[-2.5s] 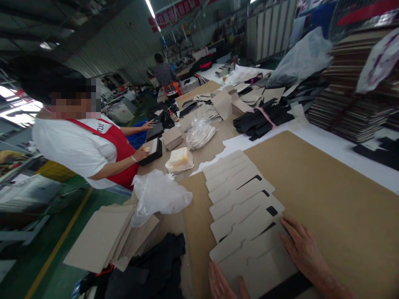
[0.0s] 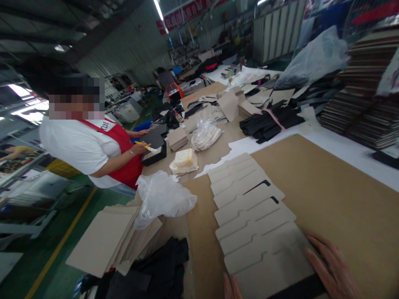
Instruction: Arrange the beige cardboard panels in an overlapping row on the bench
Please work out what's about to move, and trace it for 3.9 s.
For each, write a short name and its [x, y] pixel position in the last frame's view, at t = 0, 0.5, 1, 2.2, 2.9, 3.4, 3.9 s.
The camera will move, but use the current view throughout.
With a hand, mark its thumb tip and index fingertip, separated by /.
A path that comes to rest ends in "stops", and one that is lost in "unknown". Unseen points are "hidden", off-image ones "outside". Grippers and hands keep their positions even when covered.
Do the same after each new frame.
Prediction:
beige cardboard panel with black strip: [284, 281] [279, 247] [279, 247] [279, 247] [284, 261] [284, 261] [286, 257]
right hand: [310, 252]/[307, 238] [293, 207]/[288, 201] unknown

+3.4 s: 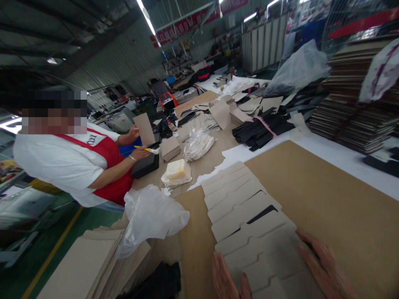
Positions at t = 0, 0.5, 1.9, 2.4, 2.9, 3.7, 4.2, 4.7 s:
beige cardboard panel with black strip: [287, 289] [289, 285] outside outside outside stops
right hand: [302, 248]/[299, 238] [295, 236]/[292, 228] outside/[341, 294] outside outside outside outside/[327, 298] outside/[339, 288]

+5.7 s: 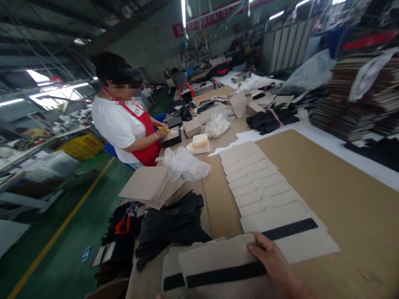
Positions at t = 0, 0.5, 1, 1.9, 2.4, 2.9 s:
beige cardboard panel with black strip: [224, 272] [294, 251] [281, 231] stops
beige cardboard panel with black strip: [175, 278] [175, 278] [175, 278] [275, 273] [296, 269] [292, 251]
right hand: [250, 244]/[245, 240] [313, 224]/[307, 217] [245, 252]/[241, 240] [295, 248]/[287, 236] [327, 241]/[332, 228] [262, 252]/[257, 241]

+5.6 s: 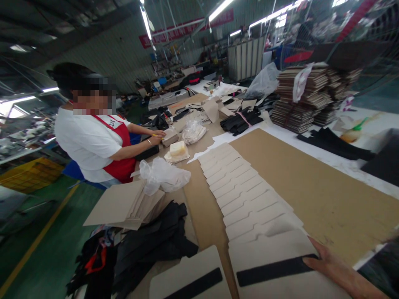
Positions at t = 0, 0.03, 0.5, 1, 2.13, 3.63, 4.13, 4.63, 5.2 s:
beige cardboard panel with black strip: [189, 282] [189, 282] [189, 282] [189, 282] outside hidden outside outside outside
stack of beige cardboard panels: [189, 285] [189, 285] [189, 285] [189, 285] outside hidden outside outside outside
right hand: [305, 257]/[294, 238] [305, 257]/[295, 237] [304, 251]/[298, 228] [289, 247]/[286, 226] [212, 260]/[214, 254] unknown

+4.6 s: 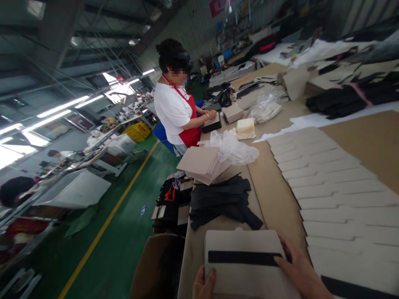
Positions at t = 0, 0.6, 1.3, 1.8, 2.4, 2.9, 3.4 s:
beige cardboard panel with black strip: [244, 262] [242, 256] [249, 276] [256, 295] [248, 276] [247, 272] [249, 271]
stack of beige cardboard panels: [244, 265] [230, 258] [225, 234] stops
right hand: [278, 258]/[275, 234] [274, 249]/[277, 233] [276, 262]/[278, 257] [286, 280]/[289, 275] [273, 256]/[279, 251] [273, 251]/[282, 245] [272, 247]/[283, 245]

